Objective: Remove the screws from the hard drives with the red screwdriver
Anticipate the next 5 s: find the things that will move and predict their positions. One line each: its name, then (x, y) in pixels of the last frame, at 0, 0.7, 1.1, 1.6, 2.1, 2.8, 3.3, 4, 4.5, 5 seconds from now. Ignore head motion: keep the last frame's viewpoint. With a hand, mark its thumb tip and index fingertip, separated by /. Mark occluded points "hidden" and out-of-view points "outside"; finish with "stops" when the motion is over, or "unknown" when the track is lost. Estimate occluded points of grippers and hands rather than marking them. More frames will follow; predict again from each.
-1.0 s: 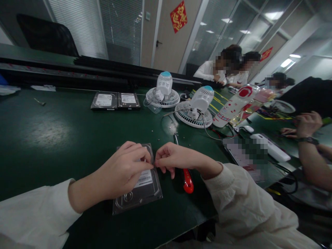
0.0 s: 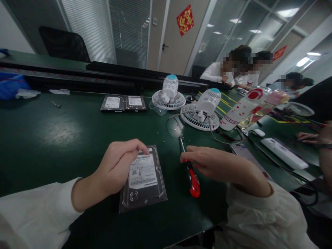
red and black screwdriver: (190, 171) (187, 172) (195, 138) (195, 121) (193, 124) (194, 125) (189, 124) (186, 125) (183, 127) (175, 125)
left hand: (137, 150)/(147, 159) (162, 207)/(172, 188) (165, 198)/(166, 175) (165, 197)/(165, 174) (165, 196)/(165, 174) (168, 200)/(165, 173) stops
right hand: (197, 161)/(183, 165) (195, 165)/(183, 169) (198, 141)/(189, 137) (189, 127)/(208, 102) (190, 129)/(207, 105) (185, 128)/(210, 108) (181, 127)/(209, 108) (179, 127)/(205, 110) (178, 128)/(204, 110) (168, 133)/(195, 91)

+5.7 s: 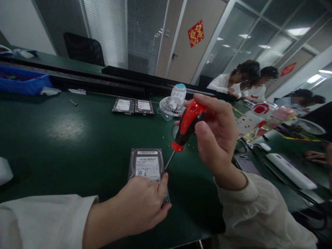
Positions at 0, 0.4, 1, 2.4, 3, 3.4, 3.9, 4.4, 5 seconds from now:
red and black screwdriver: (183, 136) (184, 138) (189, 138) (189, 139) (189, 140) (190, 139) (193, 140) (193, 142) (191, 139)
right hand: (191, 126)/(195, 98) (198, 125)/(200, 100) (197, 129)/(205, 102) (200, 129)/(207, 98) (207, 130)/(203, 99) (209, 129)/(208, 97) (192, 128)/(204, 109) (193, 127)/(211, 115) (194, 127)/(204, 113)

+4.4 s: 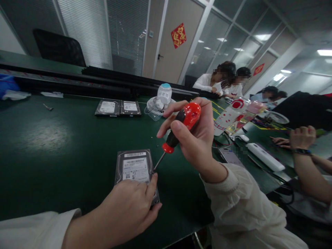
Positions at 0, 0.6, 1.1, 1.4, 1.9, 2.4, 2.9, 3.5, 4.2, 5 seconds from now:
red and black screwdriver: (174, 138) (172, 136) (170, 136) (172, 138) (173, 138) (171, 136) (172, 139) (170, 136) (170, 135) (165, 135)
right hand: (172, 124)/(189, 111) (174, 123)/(182, 109) (175, 123)/(179, 111) (183, 121)/(175, 104) (178, 120)/(175, 108) (186, 115)/(169, 117) (167, 128)/(177, 115) (183, 118)/(165, 107) (179, 119)/(173, 112) (168, 128)/(165, 110)

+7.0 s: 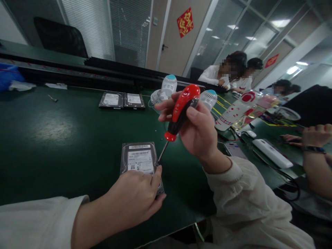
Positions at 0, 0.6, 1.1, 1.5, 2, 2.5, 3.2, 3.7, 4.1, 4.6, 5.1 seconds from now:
right hand: (188, 108)/(177, 99) (178, 115)/(181, 103) (177, 115)/(179, 107) (186, 113)/(175, 100) (185, 112)/(171, 97) (184, 114)/(172, 94) (175, 114)/(178, 100) (168, 120)/(177, 103) (180, 116)/(170, 93) (180, 118)/(174, 93) (184, 113)/(174, 93)

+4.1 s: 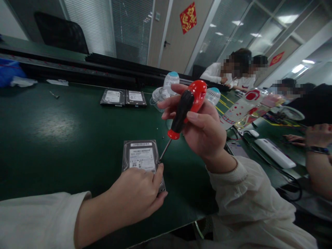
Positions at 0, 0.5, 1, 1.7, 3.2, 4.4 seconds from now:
right hand: (185, 113)/(174, 89) (184, 115)/(179, 89) (189, 110)/(178, 89) (182, 109)/(182, 94) (195, 106)/(181, 87) (187, 106)/(180, 90)

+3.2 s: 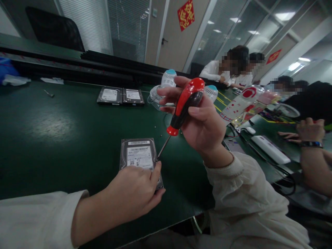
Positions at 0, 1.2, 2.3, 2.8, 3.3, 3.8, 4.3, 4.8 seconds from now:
right hand: (190, 102)/(177, 84) (183, 102)/(176, 87) (182, 105)/(178, 89) (185, 102)/(178, 86) (188, 101)/(177, 84) (186, 102)/(182, 85) (190, 101)/(178, 86) (187, 100)/(177, 86)

